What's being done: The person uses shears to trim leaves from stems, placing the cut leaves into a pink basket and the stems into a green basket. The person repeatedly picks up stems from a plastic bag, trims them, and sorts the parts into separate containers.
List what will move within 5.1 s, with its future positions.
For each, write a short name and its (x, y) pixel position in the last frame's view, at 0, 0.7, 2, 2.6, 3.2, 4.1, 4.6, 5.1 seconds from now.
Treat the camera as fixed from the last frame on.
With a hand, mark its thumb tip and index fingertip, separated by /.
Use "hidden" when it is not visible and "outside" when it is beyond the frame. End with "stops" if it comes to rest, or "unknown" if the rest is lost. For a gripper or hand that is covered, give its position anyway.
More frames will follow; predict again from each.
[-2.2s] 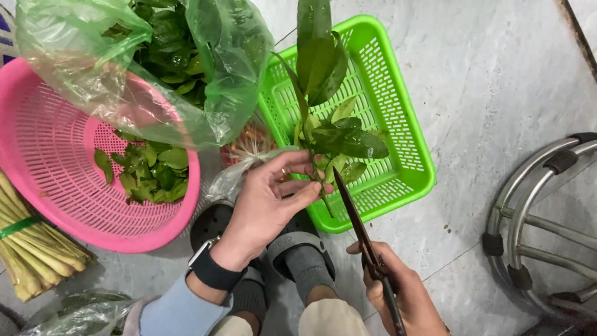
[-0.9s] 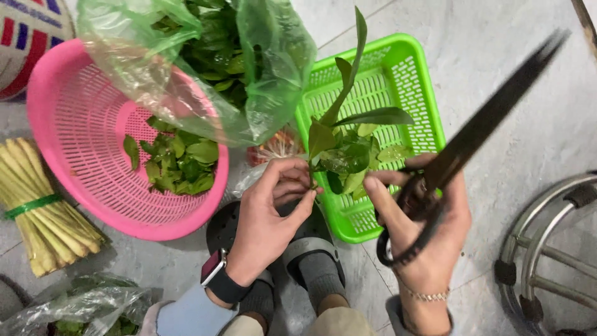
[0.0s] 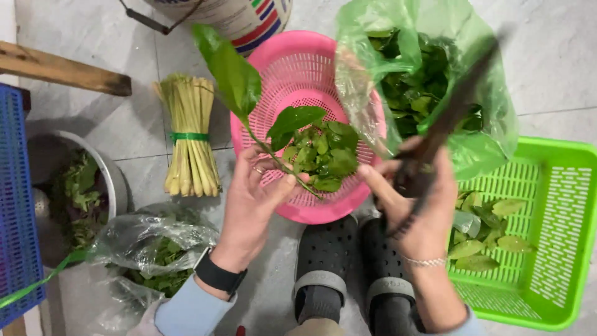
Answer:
large dark metal shears: (429, 149) (454, 317) outside outside outside outside outside outside
stem with large dark green leaves: (257, 140) (420, 176) (506, 232) (506, 238) (521, 245) (521, 253) (506, 233) (502, 236)
left hand: (294, 179)/(276, 149) (430, 234)/(424, 202) (478, 272)/(489, 247) (473, 272)/(488, 251) (463, 262)/(492, 248) (463, 264)/(495, 254) (467, 276)/(481, 253) (465, 282)/(477, 259)
right hand: (366, 168)/(402, 152) (445, 329)/(438, 317) outside/(458, 334) outside outside outside outside outside/(487, 331)

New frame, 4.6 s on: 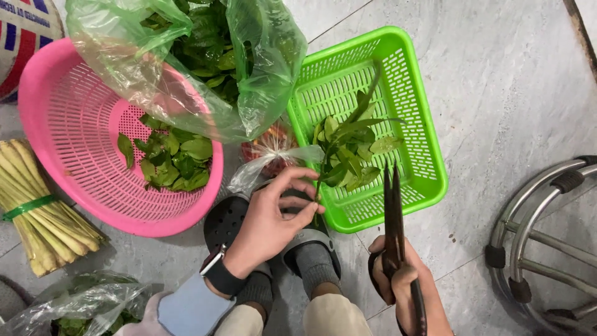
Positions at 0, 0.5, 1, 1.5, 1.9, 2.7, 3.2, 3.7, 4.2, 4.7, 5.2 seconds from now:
large dark metal shears: (395, 250) (377, 240) (375, 238) (379, 242) (366, 243) (373, 244) (376, 243) (381, 246) (379, 249) (394, 243) (393, 243)
stem with large dark green leaves: (331, 151) (330, 155) (332, 156) (329, 157) (328, 156) (333, 167) (332, 170) (334, 174) stops
left hand: (317, 207)/(319, 180) (317, 213)/(319, 187) (317, 213)/(320, 190) (319, 212)/(321, 188) (321, 215)/(322, 191) (321, 223)/(327, 198) (317, 225)/(324, 199) (315, 228)/(324, 203) stops
right hand: (407, 263)/(364, 252) (369, 253)/(361, 242) (369, 251)/(358, 241) (382, 249)/(356, 247) (365, 256)/(349, 250) (377, 256)/(352, 252) (378, 257)/(357, 253) (390, 259)/(358, 255) (384, 258)/(359, 258) (389, 260)/(377, 246) (381, 258)/(380, 240)

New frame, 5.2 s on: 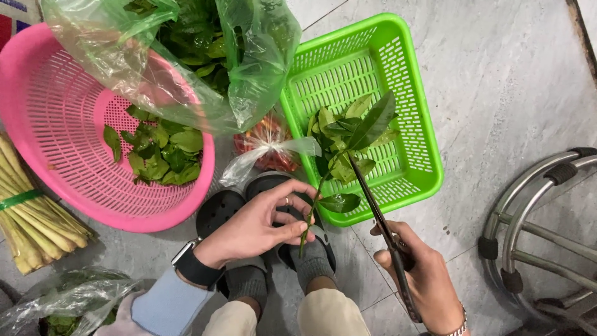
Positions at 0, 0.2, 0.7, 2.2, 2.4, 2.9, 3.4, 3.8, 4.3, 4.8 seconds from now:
large dark metal shears: (388, 237) (388, 237) (380, 238) (388, 244) (395, 225) (404, 236) (394, 244) (394, 245) (393, 245) (405, 245)
stem with large dark green leaves: (330, 168) (330, 168) (328, 176) (325, 178) (328, 186) (324, 180) (332, 178) (331, 180) (331, 181) (319, 182)
left hand: (308, 225)/(318, 200) (306, 225)/(317, 201) (306, 219)/(317, 198) (299, 222)/(315, 200) (302, 226)/(317, 207) (298, 224)/(311, 203) (288, 207)/(311, 186) (288, 208)/(311, 187) (288, 210)/(313, 188) (293, 217)/(307, 189)
right hand: (376, 252)/(375, 234) (377, 252)/(375, 236) (388, 246)/(353, 244) (387, 255)/(370, 251) (397, 243)/(375, 236) (406, 251)/(386, 240) (383, 268)/(389, 247) (379, 267)/(386, 248) (378, 267)/(384, 250) (398, 261)/(385, 247)

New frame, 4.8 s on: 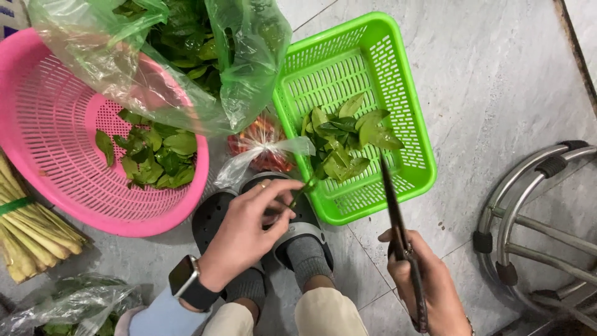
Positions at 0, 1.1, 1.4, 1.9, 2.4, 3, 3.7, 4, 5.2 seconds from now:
large dark metal shears: (400, 239) (182, 228) (178, 225) (181, 224) (175, 233) (172, 244) (175, 242) (180, 238) hidden
stem with large dark green leaves: (313, 179) (108, 186) (103, 191) (103, 204) (100, 212) (88, 230) (86, 225) (84, 226) hidden
left hand: (288, 214)/(301, 187) (126, 209)/(107, 192) (120, 214)/(98, 197) (109, 231)/(108, 209) (102, 238)/(105, 220) (84, 255)/(75, 242) (81, 249)/(70, 236) (77, 251)/(68, 237) unknown
right hand: (394, 255)/(380, 242) (179, 242)/(188, 251) (174, 239)/(186, 244) (179, 239)/(189, 243) (172, 248)/(182, 251) (165, 256)/(184, 263) (167, 257)/(186, 259) (176, 253)/(190, 257) unknown

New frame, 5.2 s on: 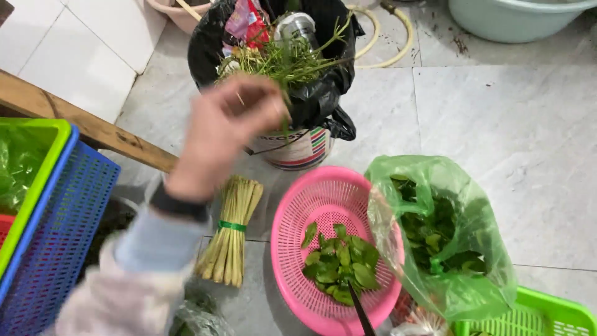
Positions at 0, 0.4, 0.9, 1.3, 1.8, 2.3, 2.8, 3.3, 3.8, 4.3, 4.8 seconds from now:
stem with small light green leaves: hidden hidden hidden hidden hidden (445, 226) (386, 245) (383, 236) (354, 246) (339, 240) (332, 242)
left hand: (283, 109)/(283, 92) (380, 168)/(378, 176) (417, 237)/(431, 223) (430, 209)/(437, 211) (438, 196)/(442, 187) (433, 220)/(434, 203) (357, 268)/(353, 267) (370, 298)/(371, 289) (345, 302)/(344, 291) (337, 307)/(332, 295) (331, 311)/(326, 301)

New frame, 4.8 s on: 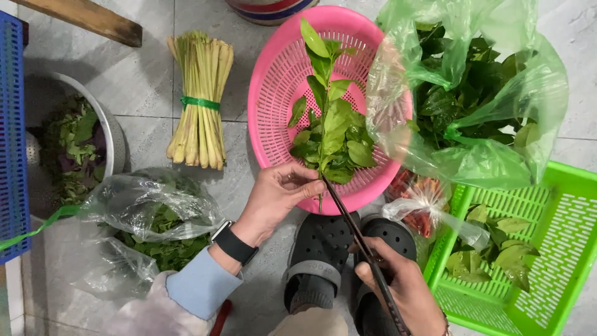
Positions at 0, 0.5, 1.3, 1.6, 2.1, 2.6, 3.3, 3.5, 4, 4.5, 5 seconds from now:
stem with small light green leaves: (326, 110) (322, 117) (324, 125) (333, 122) (336, 123) (344, 124) (350, 135) (342, 135) (329, 149) (325, 149) (333, 155)
left hand: (324, 188)/(318, 178) (320, 193)/(317, 184) (323, 192)/(318, 183) (326, 195)/(320, 188) (326, 196)/(320, 190) (324, 195)/(320, 188) (324, 201)/(322, 196) (320, 205)/(317, 199) (313, 220)/(308, 214) (314, 220)/(308, 217) (318, 229)/(314, 225)
right hand: (356, 262)/(349, 253) (366, 262)/(346, 251) (361, 268)/(353, 252) (359, 269)/(360, 247) (359, 270)/(361, 248) (369, 269)/(354, 250) (370, 266)/(354, 252) (367, 269)/(354, 252) (362, 270)/(351, 253) (358, 272)/(350, 255) (375, 269)/(356, 253)

